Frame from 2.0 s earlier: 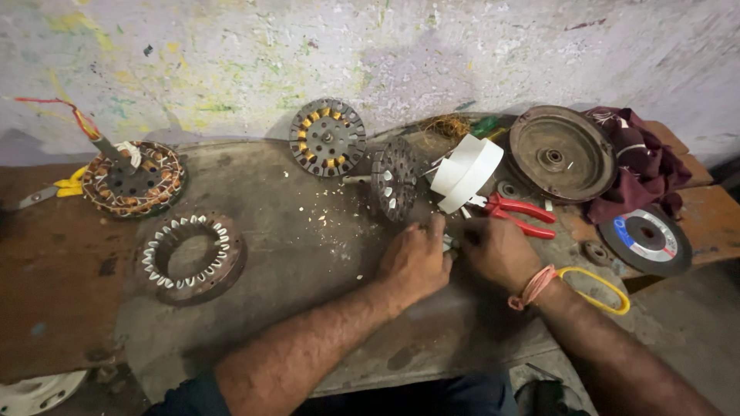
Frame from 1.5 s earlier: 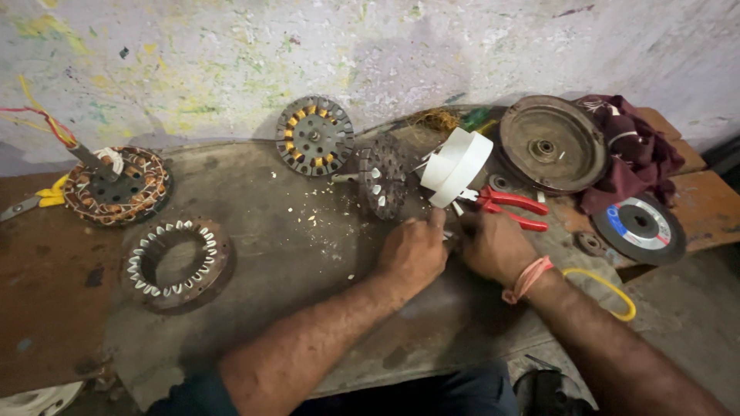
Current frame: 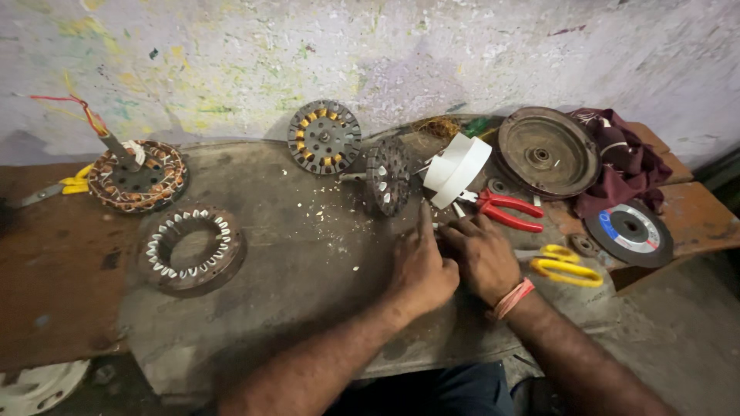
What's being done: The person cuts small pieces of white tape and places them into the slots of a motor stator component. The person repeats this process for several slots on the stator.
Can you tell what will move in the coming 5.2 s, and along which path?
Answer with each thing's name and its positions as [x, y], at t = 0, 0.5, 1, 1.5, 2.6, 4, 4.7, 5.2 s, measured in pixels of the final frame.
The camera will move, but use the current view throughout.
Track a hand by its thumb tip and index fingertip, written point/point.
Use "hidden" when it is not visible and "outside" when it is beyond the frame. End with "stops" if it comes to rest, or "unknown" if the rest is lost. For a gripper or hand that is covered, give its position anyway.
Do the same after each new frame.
yellow-handled scissors: [541, 259] [544, 253] [551, 269] [558, 271] [547, 241] [545, 238] [550, 238] [563, 237]
left hand: [444, 261]/[419, 202] [420, 247]/[440, 190] [418, 250]/[427, 188] [424, 238]/[430, 195] [425, 232]/[426, 227] [422, 237]/[428, 230] [421, 242]/[429, 235] [429, 246]/[426, 239]
right hand: [451, 249]/[437, 227] [462, 250]/[437, 220] [465, 263]/[443, 236] [474, 277]/[446, 245] [445, 236]/[438, 221] [452, 239]/[445, 229] [465, 255]/[446, 235] [495, 250]/[481, 218]

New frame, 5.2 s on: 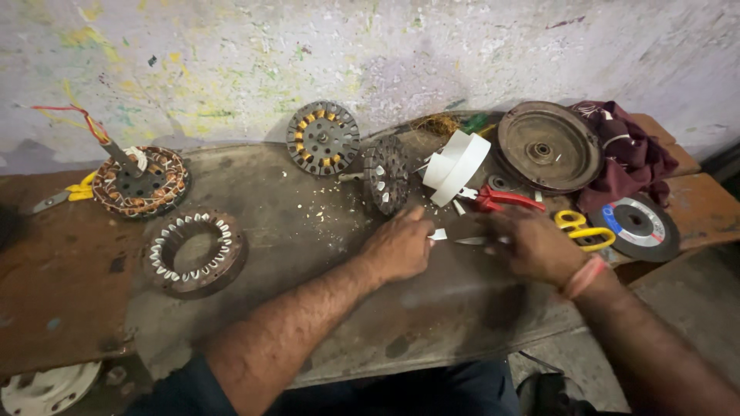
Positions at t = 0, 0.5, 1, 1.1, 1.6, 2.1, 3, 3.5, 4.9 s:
yellow-handled scissors: [562, 233] [583, 235] [574, 254] [564, 248] [551, 245] [550, 251] [539, 251] [537, 265] [546, 240]
left hand: [429, 244]/[426, 238] [439, 231]/[428, 223] [438, 244]/[432, 238] [438, 244]/[432, 238] [440, 244]/[433, 236] [439, 246]/[430, 236] [446, 250]/[433, 232] [423, 243]/[439, 196] [431, 235]/[437, 204]
right hand: [494, 247]/[480, 216] [508, 221]/[496, 212] [483, 223]/[474, 213] [475, 224]/[464, 210] [457, 230]/[456, 221] [457, 224]/[463, 217] [452, 248]/[439, 229] [454, 249]/[439, 221] [477, 251]/[465, 242]

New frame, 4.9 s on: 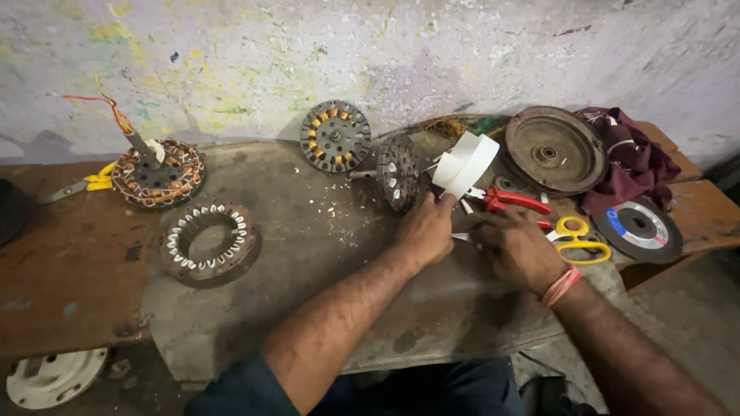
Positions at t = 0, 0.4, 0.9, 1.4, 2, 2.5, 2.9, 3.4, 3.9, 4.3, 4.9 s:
small white tape piece: hidden [471, 191] [430, 109] [420, 111] [419, 126] [418, 128] [420, 130] [413, 122] [415, 121] [407, 140] [415, 146]
dark slotted stator with shaft and white inserts: [397, 173] [397, 173] [397, 173] [397, 173] [397, 173] [397, 173] [397, 173] [397, 173] [397, 173] [400, 167] [408, 159]
left hand: [442, 232]/[447, 203] [456, 208]/[459, 194] [414, 121]/[423, 92] [411, 108]/[410, 101] [413, 122]/[414, 116] [410, 123]/[410, 121] [411, 128]/[412, 127] [404, 122]/[403, 120] [404, 125]/[404, 124] [404, 121]/[395, 126] [405, 133]/[395, 135]
right hand: [487, 248]/[475, 240] [481, 188]/[477, 193] [436, 108]/[434, 112] [420, 113]/[421, 106] [426, 127]/[437, 124] [424, 128]/[433, 125] [423, 131]/[436, 131] [417, 131]/[418, 109] [416, 131]/[421, 115] [413, 152]/[415, 136] [420, 157]/[425, 147]

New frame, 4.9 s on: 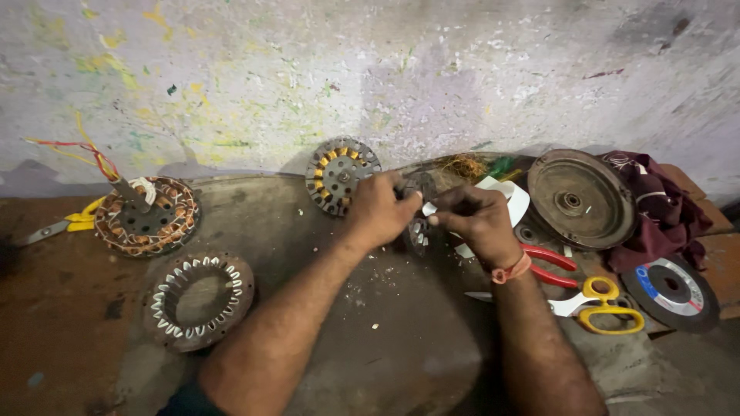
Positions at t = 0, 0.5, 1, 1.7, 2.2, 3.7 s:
small white tape piece: [429, 209] [420, 217] [413, 219] [413, 212] [413, 207] hidden
right hand: [434, 221]/[440, 210] [422, 219]/[430, 217] [423, 222]/[421, 213] [418, 222]/[421, 210] [418, 226]/[416, 213] [432, 240]/[416, 224]

